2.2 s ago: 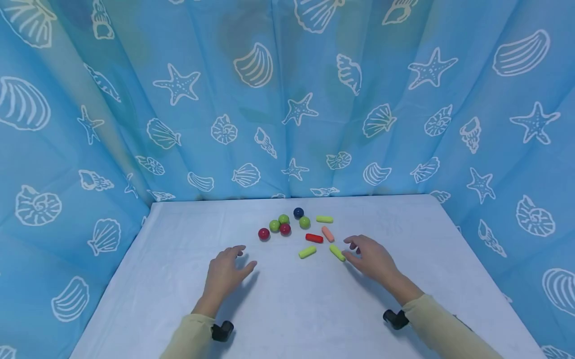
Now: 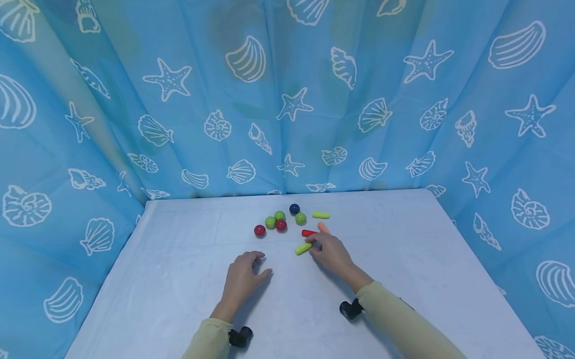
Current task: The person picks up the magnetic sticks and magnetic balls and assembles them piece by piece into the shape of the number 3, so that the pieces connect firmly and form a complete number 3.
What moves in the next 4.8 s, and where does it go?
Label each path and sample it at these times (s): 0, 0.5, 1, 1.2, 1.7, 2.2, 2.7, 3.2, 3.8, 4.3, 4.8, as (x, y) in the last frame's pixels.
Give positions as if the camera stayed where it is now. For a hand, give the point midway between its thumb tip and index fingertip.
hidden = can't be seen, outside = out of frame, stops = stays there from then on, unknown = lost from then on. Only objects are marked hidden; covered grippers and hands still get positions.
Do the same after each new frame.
yellow-green magnetic stick: (304, 248) (303, 250) (301, 256) (300, 258) (297, 262) (294, 265) stops
left hand: (274, 261) (275, 261) (278, 261) (280, 261) (284, 262) (287, 263) stops
right hand: (311, 244) (311, 247) (310, 252) (309, 254) (307, 259) (304, 262) (301, 265) (301, 265) (300, 265) (300, 264) (300, 252)

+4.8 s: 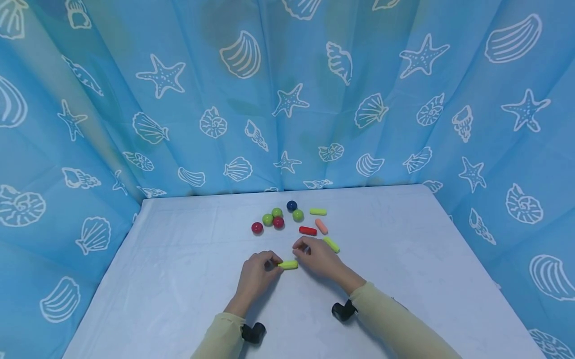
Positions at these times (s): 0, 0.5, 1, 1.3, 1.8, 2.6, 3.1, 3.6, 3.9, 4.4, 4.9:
red magnetic ball: (279, 222) (279, 222) (279, 222) (279, 222) (279, 222) (279, 225) (282, 228) (286, 233) (288, 234) (294, 242) (298, 247)
right hand: (297, 248) (297, 237) (292, 228) (289, 224) (284, 221) (281, 224) (285, 225) (289, 229) (291, 232) (296, 238) (301, 245)

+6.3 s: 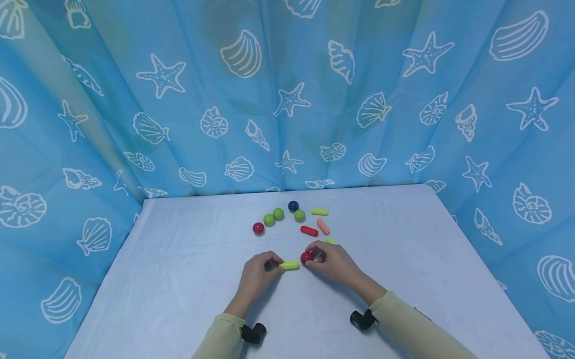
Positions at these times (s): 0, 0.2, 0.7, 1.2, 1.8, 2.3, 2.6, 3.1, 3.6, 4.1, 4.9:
left hand: (288, 262) (288, 261) (288, 261) (288, 261) (285, 260) (271, 253) (267, 246) (264, 235) (262, 227) (263, 225) (265, 229)

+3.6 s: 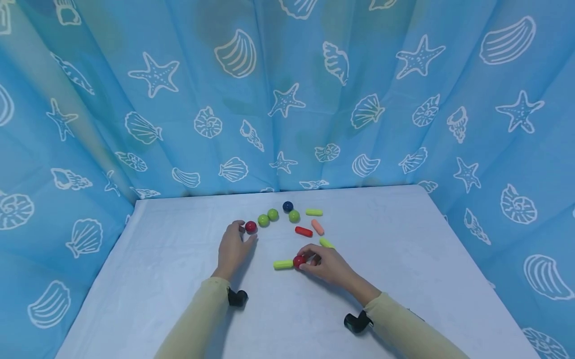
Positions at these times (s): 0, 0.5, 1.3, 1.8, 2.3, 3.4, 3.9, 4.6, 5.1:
red magnetic ball: (251, 227) (250, 228) (253, 233) (256, 238) (260, 244) (264, 258) (265, 263) stops
left hand: (256, 228) (258, 225) (260, 230) (262, 235) (266, 241) (268, 253) (270, 258) stops

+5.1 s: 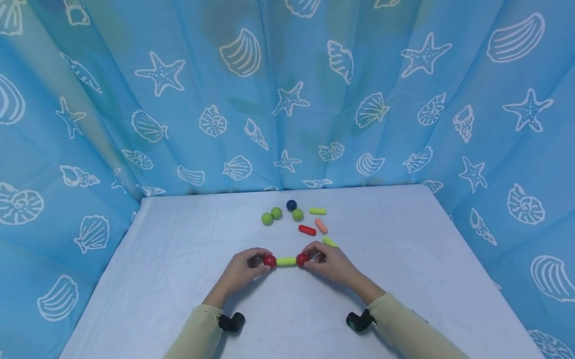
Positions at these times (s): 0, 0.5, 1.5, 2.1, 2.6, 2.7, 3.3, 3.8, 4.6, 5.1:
red magnetic stick: (307, 230) (307, 230) (307, 230) (307, 230) (307, 230) (307, 230) (307, 230) (307, 229) (307, 235) (308, 242)
left hand: (275, 258) (280, 255) (303, 254) stops
right hand: (308, 256) (307, 256) (307, 255) (307, 255) (312, 245) (314, 242) (316, 230) (310, 227) (307, 232) (308, 240)

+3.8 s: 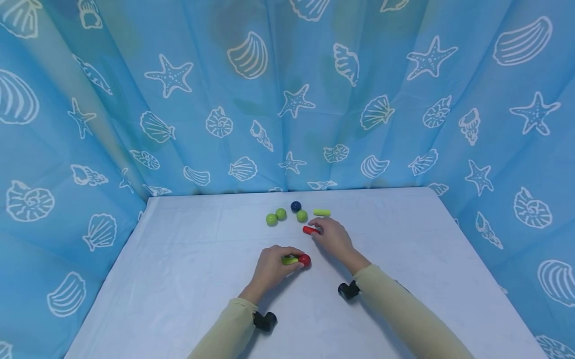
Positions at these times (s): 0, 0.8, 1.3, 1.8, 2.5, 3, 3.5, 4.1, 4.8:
red magnetic stick: (311, 230) (311, 236) (312, 243) (314, 247) (313, 247) (309, 241) (304, 244) stops
right hand: (314, 229) (311, 234) (312, 241) (313, 245) (313, 245) (310, 236) stops

